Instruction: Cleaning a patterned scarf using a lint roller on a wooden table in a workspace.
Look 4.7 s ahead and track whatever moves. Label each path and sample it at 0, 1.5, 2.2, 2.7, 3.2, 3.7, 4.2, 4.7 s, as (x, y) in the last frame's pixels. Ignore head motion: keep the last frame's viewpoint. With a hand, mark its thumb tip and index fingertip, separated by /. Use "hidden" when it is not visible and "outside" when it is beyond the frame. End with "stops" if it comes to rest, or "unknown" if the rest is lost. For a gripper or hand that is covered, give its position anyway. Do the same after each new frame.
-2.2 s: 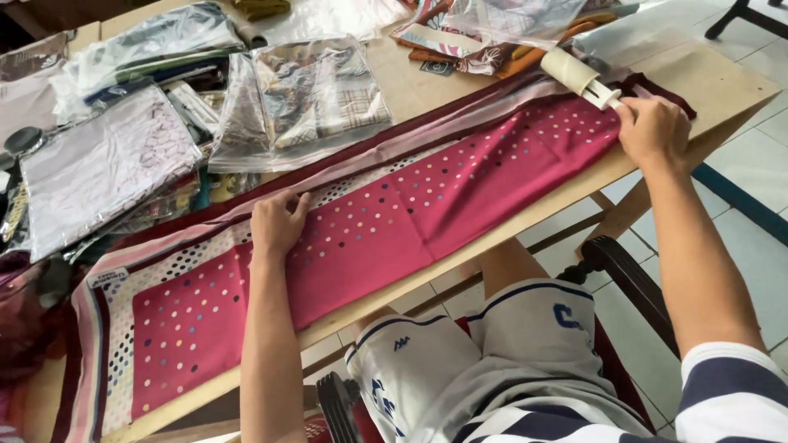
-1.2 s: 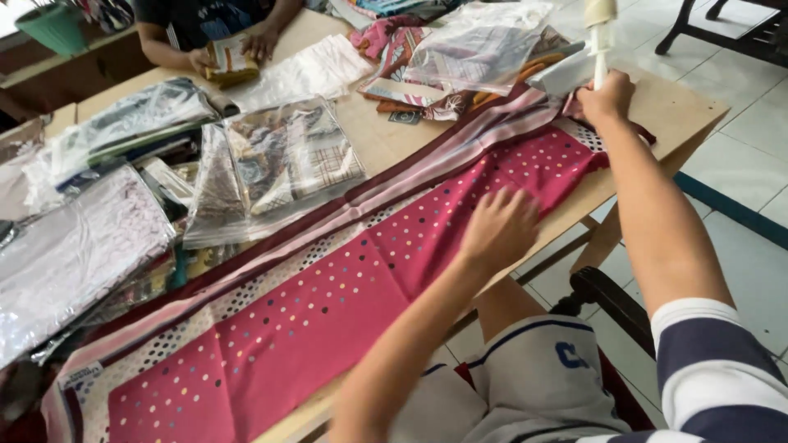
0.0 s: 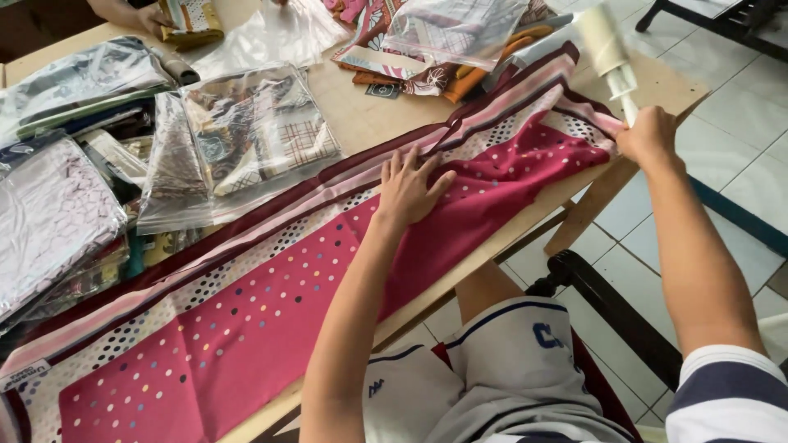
white lint roller: (612, 59) (635, 120) (594, 104) (589, 130) (486, 152) (498, 211) (448, 238) (498, 184)
left hand: (452, 173)/(440, 151) (279, 260)/(256, 229) (262, 258)/(240, 227) (275, 263)/(264, 235) (282, 267)/(262, 234) (274, 269)/(257, 234) stops
right hand: (614, 132)/(644, 120) (658, 160)/(671, 166) (616, 146)/(621, 136) (607, 171)/(618, 168) (518, 190)/(522, 182) (550, 261)/(550, 242) (514, 273)/(509, 251) (556, 226)/(557, 213)

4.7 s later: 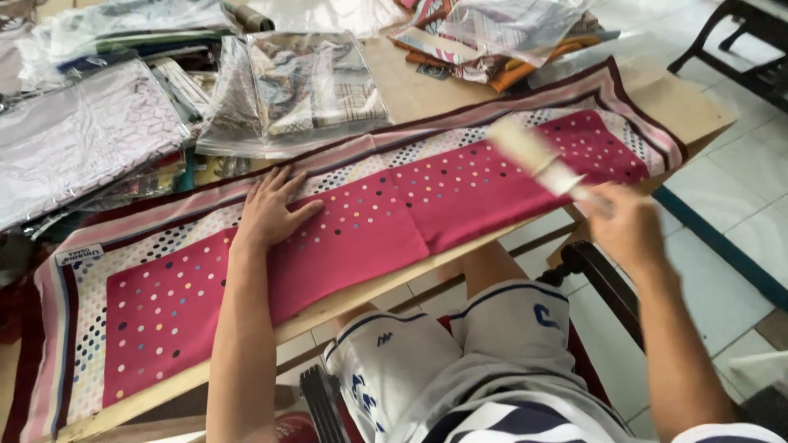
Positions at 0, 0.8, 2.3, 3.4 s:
white lint roller: (539, 159) (594, 127) (263, 302) (187, 269)
left hand: (319, 202)/(305, 170) (318, 202)/(305, 171) (312, 333)/(312, 344) (214, 315)/(208, 335)
right hand: (588, 203)/(591, 192) (619, 171)/(624, 168) (354, 365)/(344, 343) (467, 205)/(468, 183)

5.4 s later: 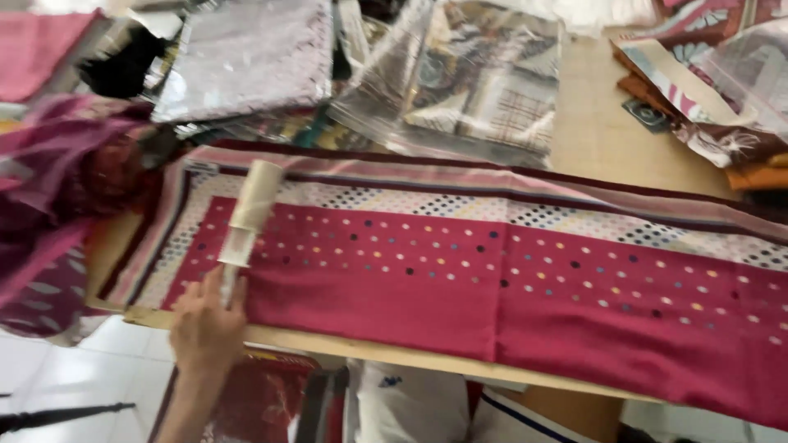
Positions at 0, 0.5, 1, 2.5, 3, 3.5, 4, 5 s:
white lint roller: (248, 219) (247, 217) (252, 213) (299, 216) (289, 204) (265, 199) (265, 201) (409, 236)
left hand: (245, 282)/(224, 275) (240, 280)/(221, 277) (241, 278)/(223, 284) (274, 279)/(254, 283) (279, 287)/(263, 283) (265, 268)/(242, 275) (262, 264)/(243, 273) (375, 295)/(356, 299)

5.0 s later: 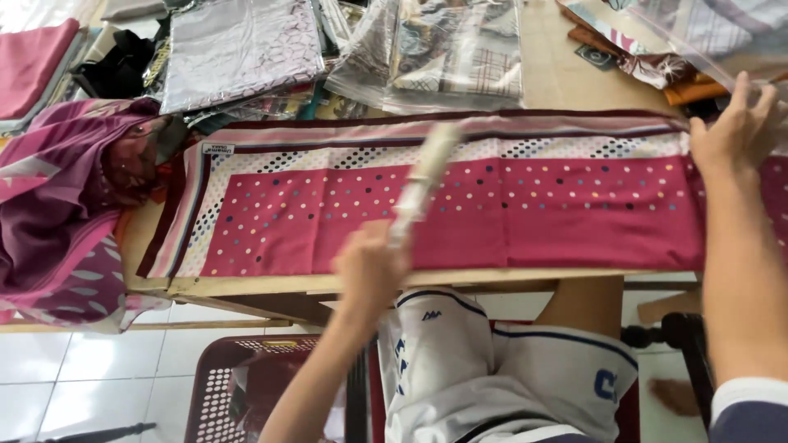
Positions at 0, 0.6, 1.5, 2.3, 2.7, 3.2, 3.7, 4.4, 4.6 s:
white lint roller: (425, 175) (182, 189) (562, 274) (548, 183) (750, 170) (766, 218) (716, 195) outside (656, 220)
left hand: (404, 230)/(386, 239) (212, 232)/(195, 242) (486, 370)/(457, 314) (387, 215)/(351, 184) stops
right hand: (691, 115)/(743, 76) (612, 193)/(641, 169) (495, 331)/(484, 324) (572, 227)/(582, 212) (737, 224)/(754, 227) (766, 278)/(778, 274) (737, 253)/(752, 242) outside (689, 271)/(699, 254)

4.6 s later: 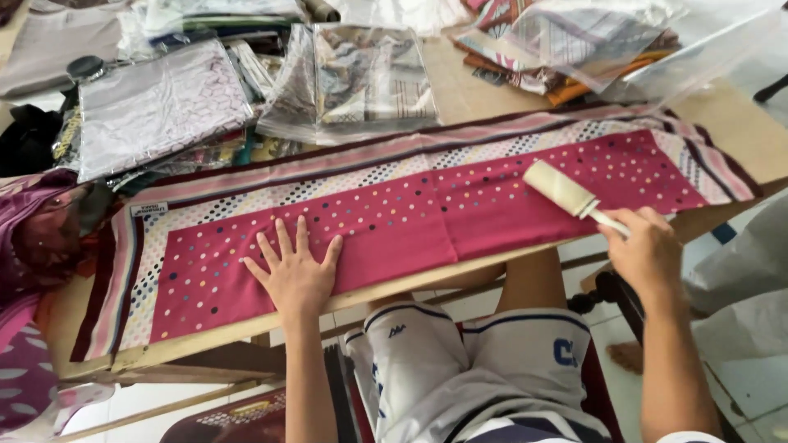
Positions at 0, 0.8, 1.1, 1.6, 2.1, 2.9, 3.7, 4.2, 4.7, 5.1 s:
white lint roller: (568, 194) (461, 249) (465, 241) (486, 224) (589, 197) (443, 241) (285, 256) (230, 238) (197, 235) (156, 232)
left hand: (339, 237)/(299, 217) (342, 234)/(302, 220) (345, 231)/(303, 213) (343, 232)/(302, 212) (341, 233)/(297, 213) (443, 277)/(424, 303) (295, 289)/(280, 295) (232, 282)/(221, 290) (200, 276)/(188, 283) (172, 264)/(157, 269)
right hand: (603, 230)/(607, 215) (496, 285)/(500, 276) (495, 286)/(500, 271) (518, 270)/(524, 257) (608, 245)/(611, 237) (459, 300)/(449, 267) (508, 190)/(519, 173) (505, 194)/(514, 178) stops

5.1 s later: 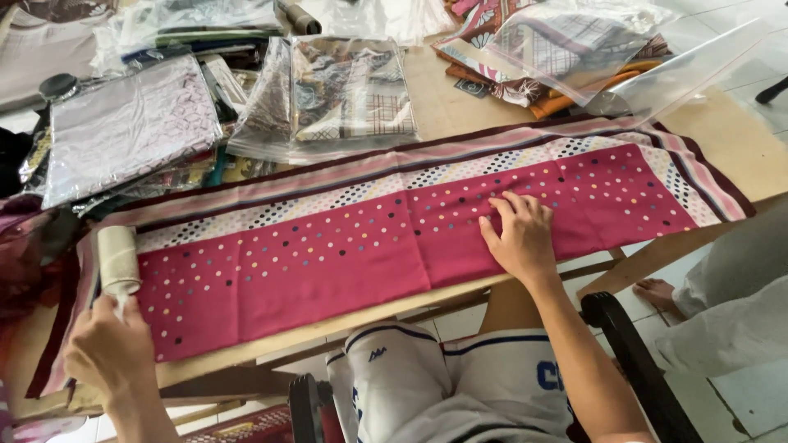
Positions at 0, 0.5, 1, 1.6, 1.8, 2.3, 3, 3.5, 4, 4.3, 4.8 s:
white lint roller: (119, 267) (143, 262) (234, 238) (88, 269) (92, 268) (240, 218) (108, 255) (65, 282) (191, 248) (47, 284) (85, 281)
left hand: (136, 299)/(120, 305) (157, 294)/(136, 297) (228, 272)/(213, 274) (101, 297)/(88, 303) (102, 299)/(89, 305) (231, 265)/(218, 265) (117, 285)/(105, 299) (86, 307)/(74, 314) (178, 286)/(164, 289) (64, 308)/(52, 316) (92, 312)/(84, 319)
right hand: (483, 223)/(492, 205) (484, 224)/(494, 206) (484, 224)/(494, 206) (506, 164)/(524, 150) (527, 122)/(551, 97) (524, 127)/(546, 105) stops

